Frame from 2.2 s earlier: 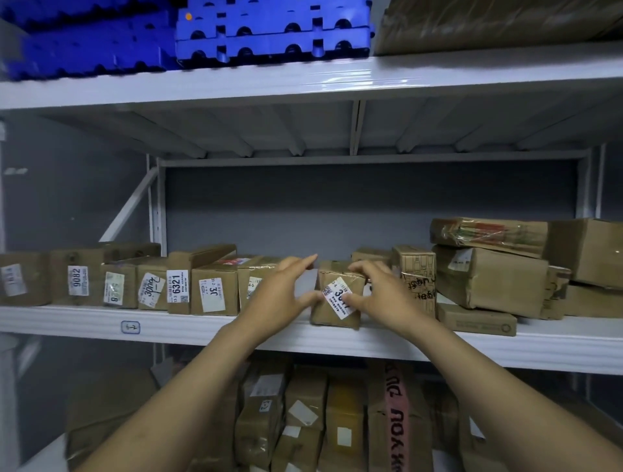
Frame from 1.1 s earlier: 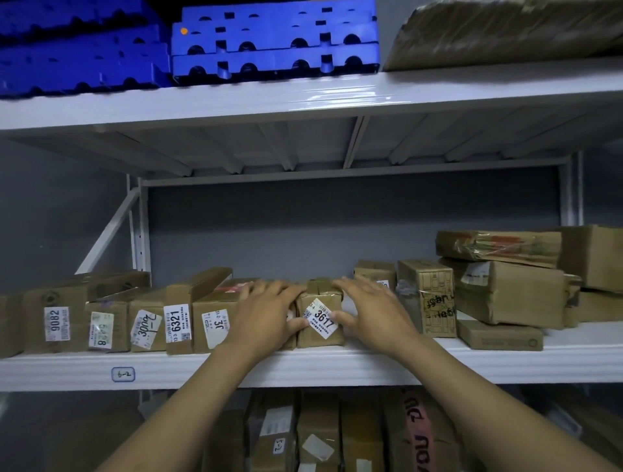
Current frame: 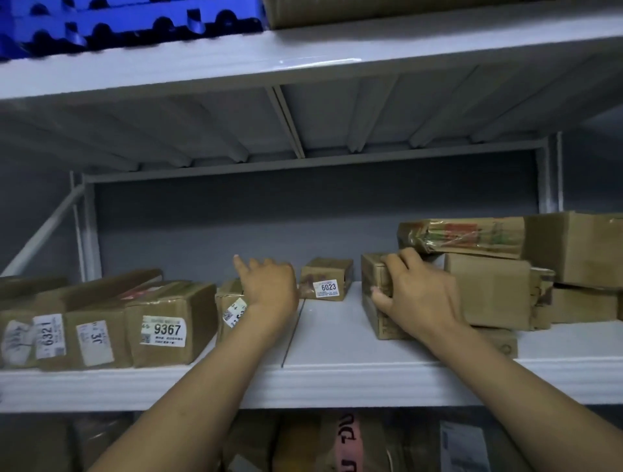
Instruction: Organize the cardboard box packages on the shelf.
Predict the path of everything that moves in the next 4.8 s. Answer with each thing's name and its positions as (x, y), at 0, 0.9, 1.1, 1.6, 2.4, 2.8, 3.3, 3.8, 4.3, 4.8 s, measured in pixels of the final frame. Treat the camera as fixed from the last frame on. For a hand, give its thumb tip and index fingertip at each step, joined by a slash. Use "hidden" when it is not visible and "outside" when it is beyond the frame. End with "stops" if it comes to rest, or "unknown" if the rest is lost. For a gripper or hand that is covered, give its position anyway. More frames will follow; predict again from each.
small cardboard box labeled 3617: (236, 308) (224, 324) (216, 327) stops
cardboard box labeled 6023: (326, 279) (326, 279) (326, 279) (329, 278) (326, 239) (351, 259) (301, 292) (297, 315) (277, 319) (267, 322)
left hand: (298, 285)/(280, 272) (275, 309)/(261, 268) (326, 276)/(313, 254) (351, 277)/(328, 261) (341, 260)/(310, 240) (345, 306)/(293, 243) (309, 308)/(266, 250) (245, 309)/(241, 260) (214, 333)/(223, 281) (208, 336)/(216, 281)
right hand: (381, 304)/(397, 280) (381, 297)/(396, 275) (382, 292)/(400, 272) (386, 288)/(401, 267) (368, 256)/(378, 235) (372, 257)/(369, 255) (307, 321)/(336, 252) (285, 321)/(298, 273) (267, 311)/(282, 273) (257, 312)/(279, 275)

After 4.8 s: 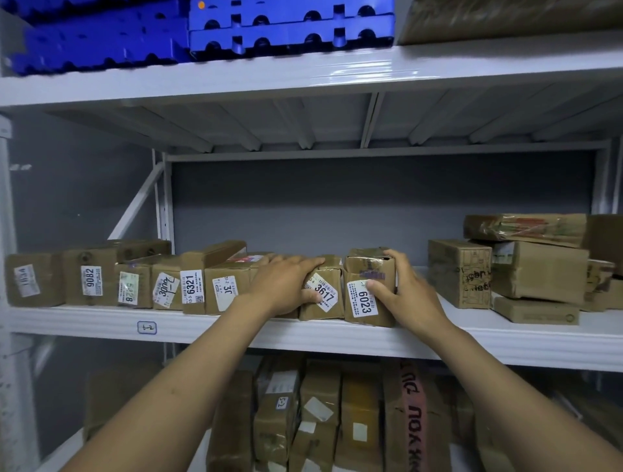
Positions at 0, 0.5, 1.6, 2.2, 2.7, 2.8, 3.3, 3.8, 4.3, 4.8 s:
cardboard box labeled 6023: (370, 287) (384, 287) stops
printed cardboard box with blank white sticker: (460, 273) (461, 257) (455, 246) (452, 260) (477, 265) (478, 266) (444, 289) (411, 286) (411, 285) (411, 280)
left hand: (324, 294)/(324, 252) (399, 256)/(394, 222) (472, 252)/(442, 247) (470, 270)/(433, 212) (493, 293)/(466, 253) (497, 297)/(465, 255) (408, 276)/(386, 236) (385, 288)/(383, 244) (408, 281)/(390, 233) (516, 243)/(521, 199)
right hand: (367, 278)/(382, 250) (428, 280)/(434, 253) (522, 269)/(506, 248) (489, 283)/(484, 236) (508, 256)/(515, 232) (510, 257)/(506, 232) (460, 275)/(453, 245) (420, 289)/(420, 243) (424, 286)/(431, 232) (599, 275)/(576, 255)

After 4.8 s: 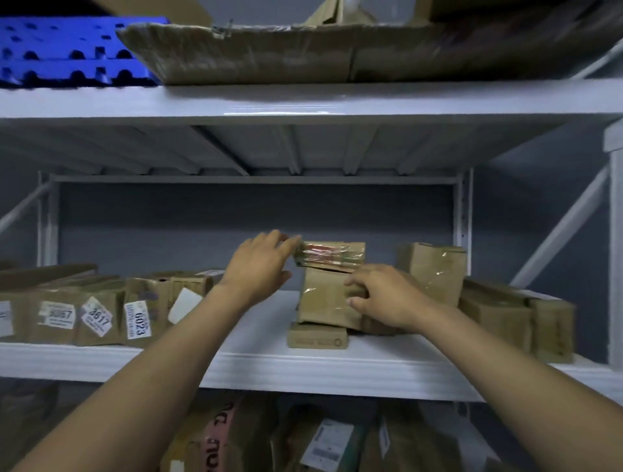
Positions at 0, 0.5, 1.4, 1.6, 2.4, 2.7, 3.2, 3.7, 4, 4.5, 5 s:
flat red-printed box labeled 5611: (331, 255) (321, 248) (300, 268) (303, 267) (308, 229) (308, 250) (295, 267) (269, 284) (251, 319) (228, 309) (211, 311)
cardboard box labeled 4822: (331, 298) (331, 298) (343, 294) (342, 293) (345, 300) stops
left hand: (293, 268)/(299, 228) (302, 269)/(302, 241) (306, 286)/(285, 251) (300, 285)/(293, 264) (283, 236)/(270, 203) (290, 241)/(264, 212) (286, 261)/(254, 227) (268, 285)/(248, 238) (250, 311)/(248, 260) (201, 311)/(201, 262) (214, 308)/(203, 259)
right hand: (346, 299)/(342, 280) (368, 286)/(370, 249) (359, 283)/(353, 272) (360, 284)/(355, 274) (326, 246)/(339, 219) (328, 252)/(352, 222) (321, 271)/(327, 245) (266, 316)/(290, 255) (253, 321)/(284, 252) (234, 318)/(254, 259) (217, 317)/(243, 258)

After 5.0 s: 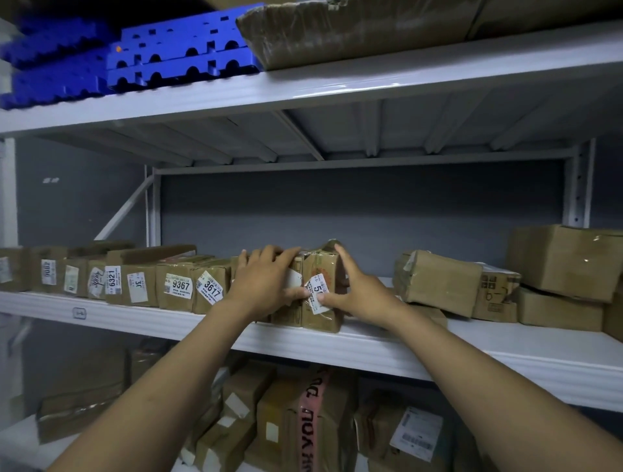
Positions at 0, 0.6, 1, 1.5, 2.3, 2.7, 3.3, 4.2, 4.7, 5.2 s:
flat red-printed box labeled 5611: (323, 289) (347, 285) stops
cardboard box labeled 4822: (438, 282) (434, 279) (448, 290) (458, 253) (511, 253) (484, 262) (394, 259) (391, 290) stops
thin cardboard box with circle logo: (428, 316) (428, 316) (428, 316) (428, 316) (428, 316) (428, 316) (406, 322) (462, 315) (455, 309) (495, 261)
left hand: (312, 288)/(298, 240) (386, 262)/(382, 229) (439, 279)/(426, 240) (446, 252)/(417, 228) (497, 299)/(453, 226) (477, 311)/(453, 223) (414, 288)/(348, 249) (423, 294)/(372, 257) (399, 296)/(366, 256) (461, 260)/(446, 233)
right hand: (316, 297)/(337, 240) (431, 302)/(421, 250) (461, 287)/(448, 262) (484, 264)/(492, 245) (505, 303)/(551, 221) (499, 299)/(509, 212) (400, 350)/(384, 304) (455, 330)/(451, 293) (447, 302)/(455, 270) (510, 292)/(538, 268)

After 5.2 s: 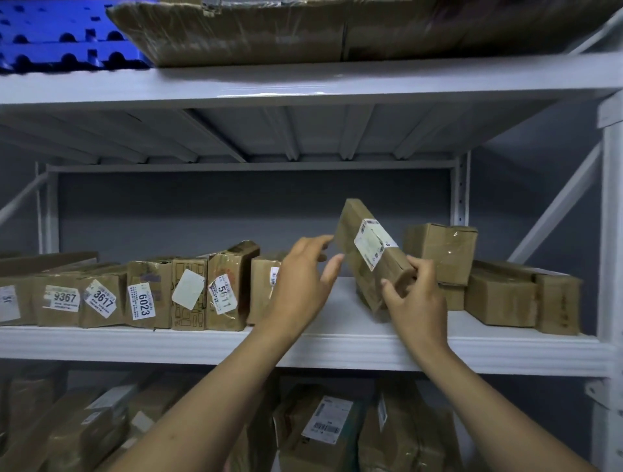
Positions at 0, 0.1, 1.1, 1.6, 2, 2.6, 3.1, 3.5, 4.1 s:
cardboard box labeled 4822: (266, 289) (266, 289) (266, 289) (266, 289) (286, 289) (273, 288) (287, 295) stops
thin cardboard box with circle logo: (372, 255) (374, 250) (375, 268) (346, 304) (336, 301) (307, 294) (316, 295) stops
taped cardboard box labeled 1927: (443, 253) (443, 253) (443, 253) (443, 253) (443, 253) (443, 253) (443, 253) (446, 253) (455, 250)
left hand: (341, 255)/(331, 231) (357, 251)/(329, 220) (370, 290)/(351, 270) (319, 297)/(321, 269) (299, 298)/(294, 248) (296, 291)/(285, 248) (331, 284)/(320, 253) (400, 280)/(394, 261) (399, 270)/(379, 258)
right hand: (384, 281)/(404, 260) (395, 283)/(416, 261) (384, 274)/(409, 234) (342, 299)/(343, 263) (324, 309)/(330, 264) (295, 297)/(307, 255) (395, 273)/(400, 249) (448, 273)/(440, 251) (456, 280)/(442, 264)

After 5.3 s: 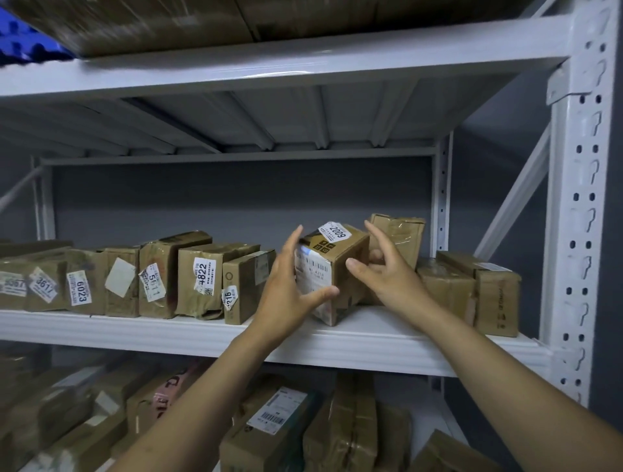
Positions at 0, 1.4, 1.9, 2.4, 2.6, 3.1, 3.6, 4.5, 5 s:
small black-printed box labeled 2009: (331, 271) (256, 293) (287, 292) stops
taped cardboard box labeled 1927: (397, 240) (397, 240) (389, 245) (363, 218) (358, 218) (363, 237) (399, 261) (403, 254) (409, 247)
left hand: (338, 288)/(302, 224) (254, 295)/(253, 248) (338, 269)/(330, 241) (342, 242)/(330, 218) (322, 188)/(288, 181) (343, 197)/(304, 202) (385, 240)/(339, 216) (412, 285)/(346, 192) (421, 307)/(356, 198)
right hand: (346, 258)/(362, 217) (268, 291)/(271, 258) (362, 228)/(390, 208) (368, 229)/(391, 207) (375, 248)/(395, 214) (381, 293)/(391, 242) (430, 275)/(409, 257) (413, 274)/(408, 257) (436, 251)/(424, 222)

